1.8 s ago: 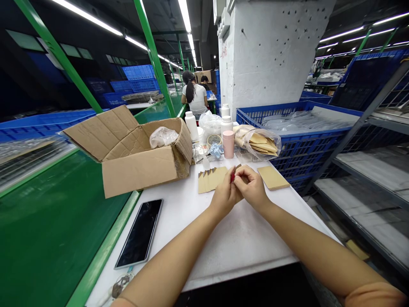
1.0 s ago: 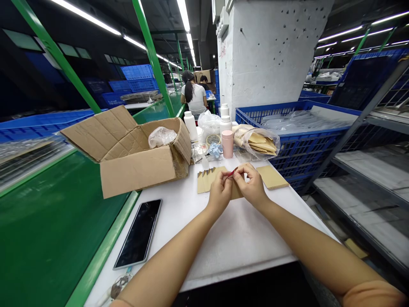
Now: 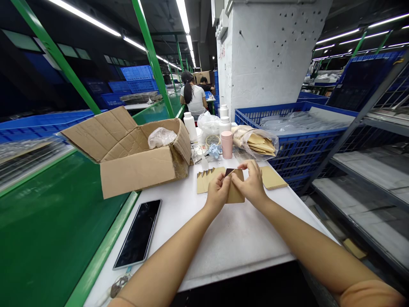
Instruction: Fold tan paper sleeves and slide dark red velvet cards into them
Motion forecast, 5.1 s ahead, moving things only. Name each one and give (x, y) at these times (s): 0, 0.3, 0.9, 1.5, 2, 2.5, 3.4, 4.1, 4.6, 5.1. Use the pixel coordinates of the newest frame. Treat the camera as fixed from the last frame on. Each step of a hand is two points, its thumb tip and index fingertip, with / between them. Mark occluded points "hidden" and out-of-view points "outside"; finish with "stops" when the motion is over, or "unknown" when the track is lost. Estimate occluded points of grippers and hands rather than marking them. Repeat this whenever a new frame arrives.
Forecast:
tan paper-backed dark red velvet card: hidden (234, 187) (229, 171) (223, 174) (223, 175) (221, 172) stops
tan paper-backed dark red velvet card: (271, 177) (271, 177) (271, 177) (271, 177) (271, 177) (271, 177) (228, 176) (233, 180) stops
left hand: (231, 176)/(233, 179) (230, 175)/(228, 181) (219, 176)/(222, 171) (229, 193)/(227, 180) (228, 194)/(233, 180) (229, 194)/(231, 182) (229, 175)/(227, 164) (232, 182)/(231, 163) stops
right hand: (235, 174)/(237, 171) (233, 174)/(234, 175) (236, 172)/(240, 166) (232, 174)/(231, 168) (233, 174)/(229, 172) (242, 173)/(241, 167) (230, 178)/(230, 182) (232, 178)/(230, 178) (232, 177)/(232, 178) (234, 177)/(233, 178)

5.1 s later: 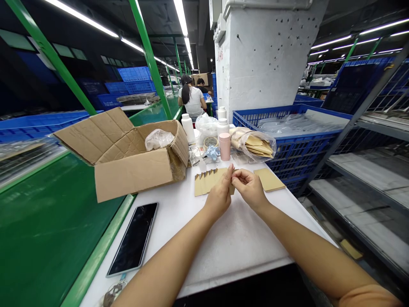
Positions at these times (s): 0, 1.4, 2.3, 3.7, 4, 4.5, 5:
tan paper-backed dark red velvet card: (233, 182) (235, 188) (236, 190) (225, 182) (229, 176) stops
left hand: (230, 186)/(231, 166) (232, 182)/(234, 169) (232, 180)/(233, 180) (216, 174)/(218, 174) (220, 188)/(225, 179) (225, 196)/(229, 184) (225, 197)/(233, 185)
right hand: (232, 179)/(232, 180) (233, 176)/(233, 179) (236, 178)/(238, 181) (233, 178)/(237, 170) (238, 172)/(241, 168) (234, 173)/(235, 171) (236, 174)/(233, 173)

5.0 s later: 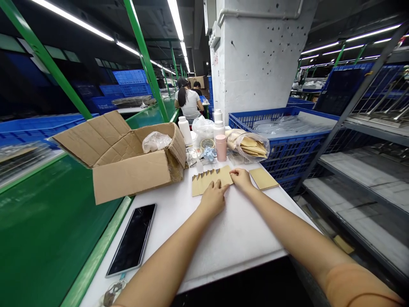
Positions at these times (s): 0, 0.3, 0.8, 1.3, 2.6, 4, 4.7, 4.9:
tan paper-backed dark red velvet card: (263, 177) (263, 177) (259, 179) (235, 173) (224, 177) (228, 182) (229, 187) (229, 190)
left hand: (221, 196)/(230, 185) (221, 197)/(229, 185) (222, 196)/(227, 181) (227, 182)/(228, 174) (228, 187)/(219, 165) (230, 185)/(228, 169) (228, 183)/(227, 168) (227, 181)/(228, 171)
right hand: (232, 174)/(229, 174) (232, 174)/(229, 173) (251, 178)/(257, 176) (239, 173)/(240, 177) (227, 184)/(224, 185) (228, 182)/(229, 184) (226, 179)/(227, 181) (227, 177)/(227, 181)

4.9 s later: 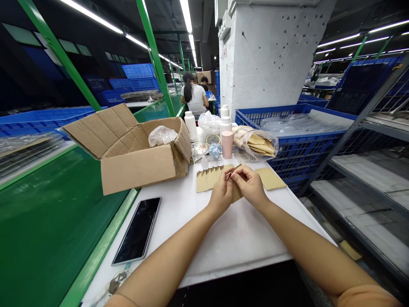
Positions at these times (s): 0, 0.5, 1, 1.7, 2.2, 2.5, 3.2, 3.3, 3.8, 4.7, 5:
tan paper-backed dark red velvet card: (236, 188) (236, 190) (236, 189) (234, 189) (236, 169) (234, 172) (234, 170) (236, 172) (236, 172) hidden hidden
tan paper-backed dark red velvet card: (270, 178) (270, 178) (270, 178) (270, 178) (270, 178) (270, 178) (270, 178) (270, 178) (267, 178) (235, 180) (235, 176)
left hand: (233, 179)/(234, 169) (234, 176)/(238, 173) (234, 178)/(239, 174) (230, 176)/(228, 180) (223, 180)/(227, 174) (230, 191)/(233, 179) (232, 192)/(235, 182) (232, 192)/(234, 181) (232, 192)/(234, 180) (232, 180)/(227, 162) (234, 184)/(226, 162)
right hand: (233, 175)/(233, 178) (236, 174)/(236, 178) (235, 173)/(238, 178) (235, 172)/(234, 171) (243, 168)/(245, 165) (240, 170)/(240, 167) (239, 170)/(238, 166) (243, 168)/(242, 165) (258, 177)/(264, 176) (235, 177)/(231, 177) (233, 179)/(230, 181)

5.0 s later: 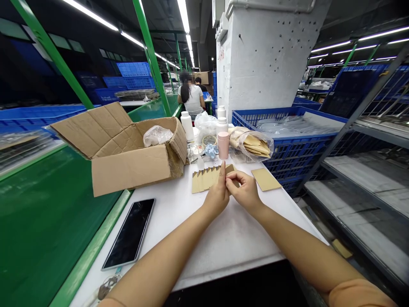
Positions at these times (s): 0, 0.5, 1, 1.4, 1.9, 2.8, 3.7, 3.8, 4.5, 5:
tan paper-backed dark red velvet card: (229, 177) (230, 176) (229, 176) (230, 180) (230, 181) (230, 181) (229, 179) (229, 179) (230, 180) (232, 185)

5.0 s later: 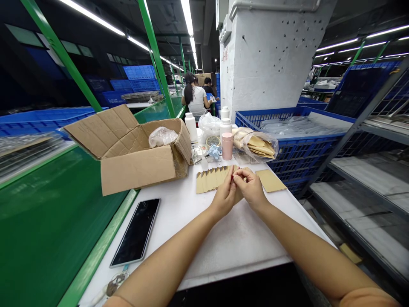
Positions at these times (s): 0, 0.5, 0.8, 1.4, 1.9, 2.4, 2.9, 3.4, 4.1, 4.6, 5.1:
tan paper-backed dark red velvet card: (237, 185) (236, 183) (234, 188) (235, 189) (236, 186) (236, 187) (235, 186) (238, 188) (234, 186) (239, 171) (238, 173)
left hand: (237, 183)/(233, 166) (237, 183)/(234, 166) (235, 181)/(235, 177) (231, 175)/(229, 180) (239, 182)/(234, 171) (238, 180)/(239, 177) (235, 178)/(238, 173) (238, 180)/(241, 177) (227, 177)/(226, 178) (227, 185)/(233, 178) (237, 194)/(235, 181)
right hand: (235, 177)/(233, 179) (235, 178)/(235, 180) (235, 177)/(235, 179) (236, 177)/(235, 181) (236, 176)/(235, 178) (237, 177)/(237, 179) (237, 176)/(237, 178) (236, 174)/(239, 170) (234, 173)/(235, 170) (248, 171)/(248, 167) (243, 173)/(242, 168)

